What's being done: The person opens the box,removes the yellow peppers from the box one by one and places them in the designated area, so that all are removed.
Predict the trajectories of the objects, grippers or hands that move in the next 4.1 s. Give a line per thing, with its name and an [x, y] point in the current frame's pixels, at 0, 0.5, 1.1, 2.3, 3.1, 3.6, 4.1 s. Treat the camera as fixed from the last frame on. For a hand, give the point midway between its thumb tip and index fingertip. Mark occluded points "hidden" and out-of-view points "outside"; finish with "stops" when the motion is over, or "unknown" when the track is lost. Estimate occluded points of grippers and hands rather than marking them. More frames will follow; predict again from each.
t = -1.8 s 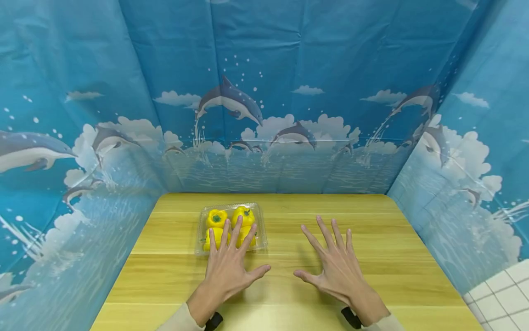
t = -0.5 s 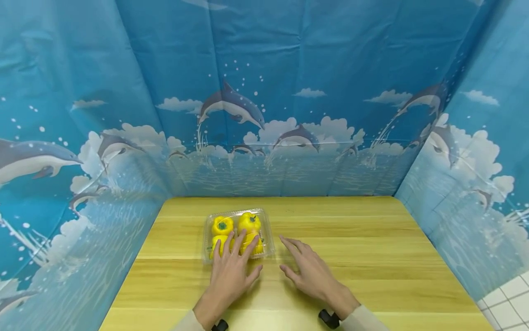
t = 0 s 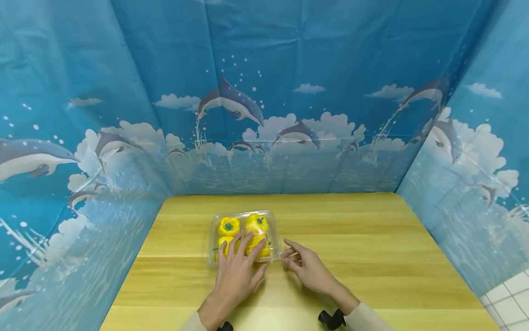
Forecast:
clear plastic clamshell box: [245, 237] [249, 241] [249, 243] [269, 253] [285, 251] stops
yellow bell pepper: [257, 224] [262, 228] [265, 231] [284, 239] [299, 239] stops
yellow bell pepper: [259, 246] [263, 250] [265, 254] [284, 265] [301, 264] stops
left hand: [275, 252] [280, 256] [284, 260] [304, 260] [321, 259] [326, 261] [338, 270]
right hand: [292, 249] [293, 255] [293, 262] [317, 274] [331, 263] [337, 266] [339, 271]

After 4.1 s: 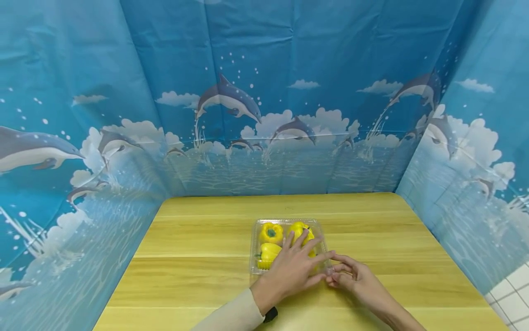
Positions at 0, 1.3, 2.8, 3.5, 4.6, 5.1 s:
left hand: [339, 264] [337, 270] [337, 269] [334, 266] [266, 262] [271, 271]
right hand: [340, 265] [335, 276] [338, 274] [335, 273] [326, 260] [292, 262]

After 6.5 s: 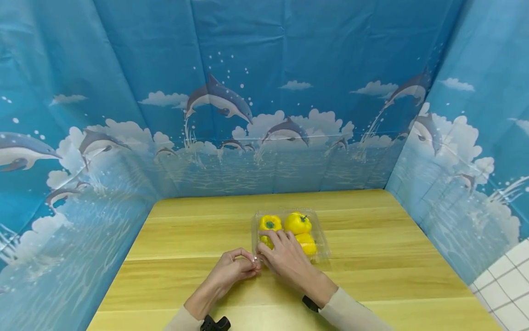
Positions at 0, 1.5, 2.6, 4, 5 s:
yellow bell pepper: [298, 223] [295, 226] [293, 231] stops
yellow bell pepper: [303, 245] [296, 250] [294, 255] stops
left hand: [264, 263] [259, 250] [255, 256] [257, 258] [254, 252]
right hand: [267, 253] [318, 233] [324, 204] [317, 221] [314, 218]

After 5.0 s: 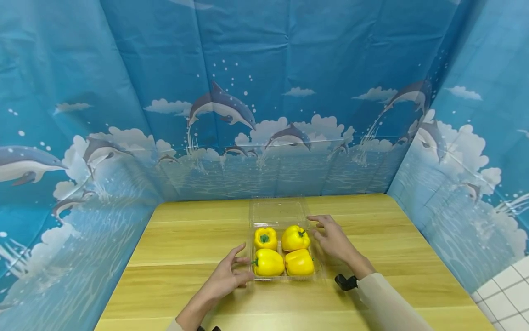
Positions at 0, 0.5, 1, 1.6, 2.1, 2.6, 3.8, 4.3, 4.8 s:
yellow bell pepper: [295, 239] [295, 239] [295, 239] [295, 238] [295, 238] [294, 238] [302, 226] [309, 222] [316, 221]
left hand: [258, 258] [266, 253] [270, 249] stops
right hand: [317, 224] [311, 226] [300, 231] [298, 235] [298, 235] [298, 234] [307, 220] [314, 217] [322, 215]

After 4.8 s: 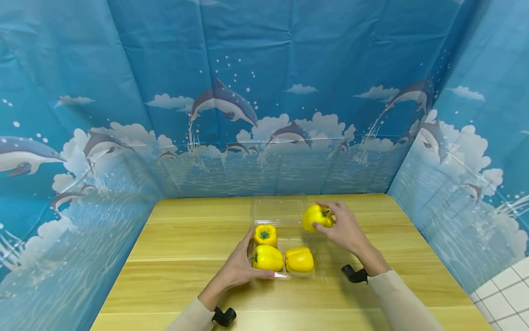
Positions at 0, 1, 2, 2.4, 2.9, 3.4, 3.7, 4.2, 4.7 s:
yellow bell pepper: [317, 219] [330, 219] [335, 229] stops
right hand: [323, 213] [335, 213] [338, 226] [336, 227] [335, 227] [335, 227] [335, 226] [332, 226] [324, 233]

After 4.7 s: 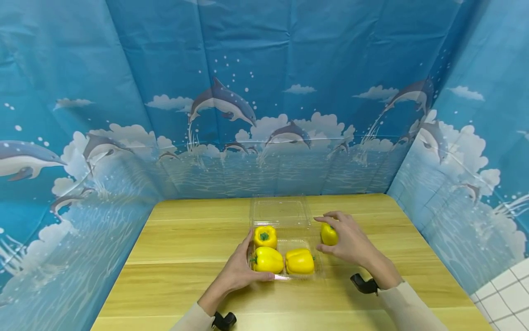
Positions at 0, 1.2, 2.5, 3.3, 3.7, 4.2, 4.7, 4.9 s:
yellow bell pepper: [299, 262] [299, 262] [299, 261] [298, 259] [298, 254] [299, 251] [302, 243] [305, 241]
right hand: [323, 233] [302, 259] [300, 260] [300, 255] [301, 249] [304, 246] [308, 241] [311, 239]

